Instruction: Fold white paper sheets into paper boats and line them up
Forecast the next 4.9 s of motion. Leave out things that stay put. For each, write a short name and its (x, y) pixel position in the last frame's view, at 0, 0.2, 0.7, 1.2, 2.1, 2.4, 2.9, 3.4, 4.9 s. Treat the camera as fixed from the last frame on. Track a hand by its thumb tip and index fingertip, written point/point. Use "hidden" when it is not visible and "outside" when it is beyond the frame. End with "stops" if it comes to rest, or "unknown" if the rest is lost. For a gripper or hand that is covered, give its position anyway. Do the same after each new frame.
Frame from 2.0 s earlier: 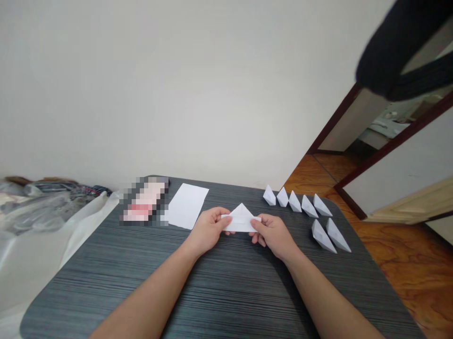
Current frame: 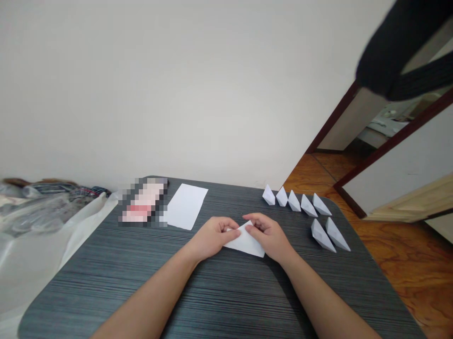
folded white paper: (246, 240) (241, 226) (238, 224) (237, 223) (241, 214) (241, 213) (242, 215) (238, 222) (236, 223)
left hand: (242, 231)/(242, 235) (235, 221)/(236, 224) (235, 222)/(237, 222) (235, 221)/(238, 222) (237, 228)/(240, 224) (234, 219)/(236, 228) (232, 218)/(234, 215) (238, 229)/(235, 208) (240, 231)/(242, 224)
right hand: (248, 226)/(244, 219) (250, 223)/(247, 219) (254, 224)/(248, 216) (248, 235)/(241, 228) (255, 223)/(251, 228) (253, 223)/(250, 228) (254, 220)/(253, 216) (250, 225)/(247, 222) (244, 229)/(244, 236)

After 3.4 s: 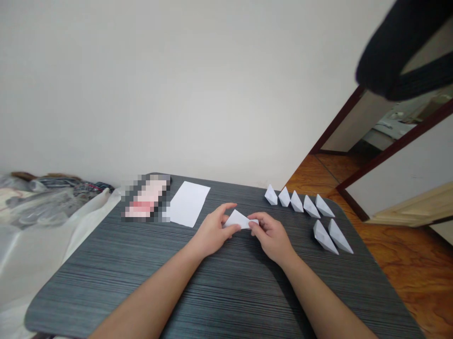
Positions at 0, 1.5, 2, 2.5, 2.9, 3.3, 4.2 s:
left hand: (239, 228)/(237, 207) (241, 230)/(243, 223) (238, 224)/(236, 215) (239, 224)/(239, 216) (237, 222)/(239, 217) (236, 220)/(236, 217) (240, 227)/(242, 227)
right hand: (252, 224)/(248, 221) (245, 228)/(245, 235) (253, 221)/(252, 230) (253, 221)/(252, 230) (254, 221)/(255, 215) (256, 222)/(255, 213) (249, 227)/(248, 231)

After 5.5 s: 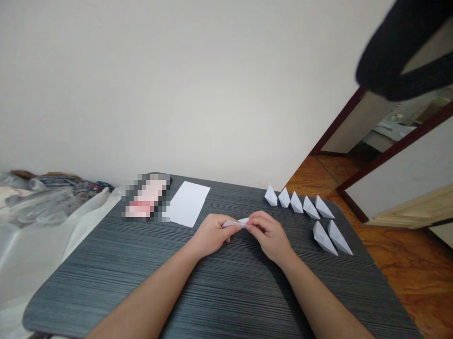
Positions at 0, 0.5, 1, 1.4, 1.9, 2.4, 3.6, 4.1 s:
folded white paper: (237, 223) (236, 227) (236, 225) (237, 225) (236, 224) (233, 234) stops
left hand: (240, 226)/(240, 233) (242, 230)/(245, 231) (241, 226)/(242, 231) (241, 225)/(243, 229) (239, 225)/(239, 219) (243, 228)/(244, 234) (241, 226)/(242, 232) (240, 221)/(243, 227)
right hand: (250, 226)/(246, 229) (249, 226)/(245, 232) (250, 226)/(247, 230) (247, 227)/(246, 230) (248, 225)/(250, 229) (247, 227)/(245, 229) (250, 226)/(244, 221) (247, 229)/(246, 238)

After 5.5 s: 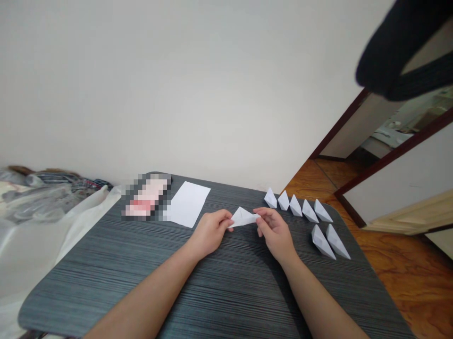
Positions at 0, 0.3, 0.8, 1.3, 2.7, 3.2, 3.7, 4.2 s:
folded white paper: (242, 218) (243, 218) (240, 223) (237, 226) stops
left hand: (232, 220)/(235, 225) (232, 220)/(235, 225) (241, 231)/(244, 227) (241, 229)/(243, 235) (241, 227)/(243, 234) (241, 226)/(242, 230) (239, 223)/(240, 227) (240, 225)/(240, 219)
right hand: (258, 219)/(259, 215) (257, 221)/(259, 219) (255, 223)/(255, 227) (251, 226)/(246, 231) (250, 226)/(246, 233) (248, 227)/(245, 232) (250, 226)/(246, 220) (248, 229)/(246, 232)

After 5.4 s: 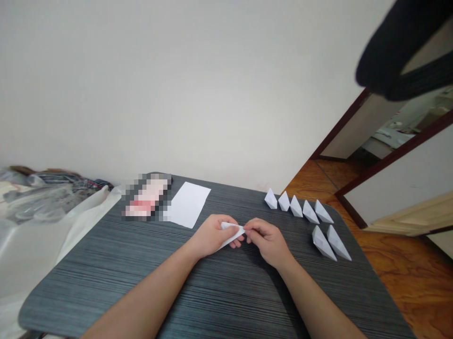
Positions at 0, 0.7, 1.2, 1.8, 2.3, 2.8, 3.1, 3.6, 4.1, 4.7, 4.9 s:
folded white paper: (233, 234) (230, 239) (230, 241) (234, 232) (235, 230) (240, 227) (243, 232) (241, 230) (242, 228) (240, 222) (239, 223)
left hand: (241, 228)/(242, 232) (240, 228)/(240, 233) (241, 231)/(242, 238) (238, 224)/(239, 217) (235, 220)/(236, 225) (236, 224)/(243, 215) (244, 234)/(249, 226) (245, 239)/(248, 225) (240, 231)/(243, 216) (231, 216)/(235, 210) (239, 226)/(239, 216)
right hand: (249, 231)/(244, 232) (250, 229)/(245, 228) (245, 232)/(244, 240) (250, 230)/(250, 238) (250, 226)/(249, 234) (253, 222)/(253, 231) (253, 222)/(252, 228) (244, 231)/(244, 228) (248, 227)/(245, 223) (251, 229)/(241, 219) (250, 230)/(242, 216)

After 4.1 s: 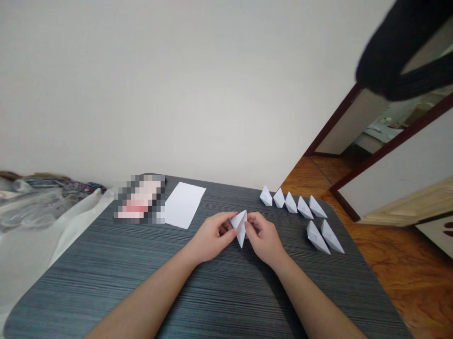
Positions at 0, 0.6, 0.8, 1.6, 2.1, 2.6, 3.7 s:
folded white paper: (240, 227) (237, 220) (236, 222) (235, 224) (236, 229) (239, 236) (237, 224)
left hand: (238, 230)/(241, 214) (228, 215)/(232, 208) (236, 224)/(236, 215) (239, 232)/(240, 228) (239, 236)/(240, 237) (241, 242)/(240, 244) (233, 219)/(237, 229)
right hand: (246, 225)/(243, 222) (248, 227)/(238, 217) (247, 228)/(239, 215) (246, 224)/(243, 226) (244, 227)/(244, 234) (245, 225)/(242, 230) (247, 222)/(246, 233)

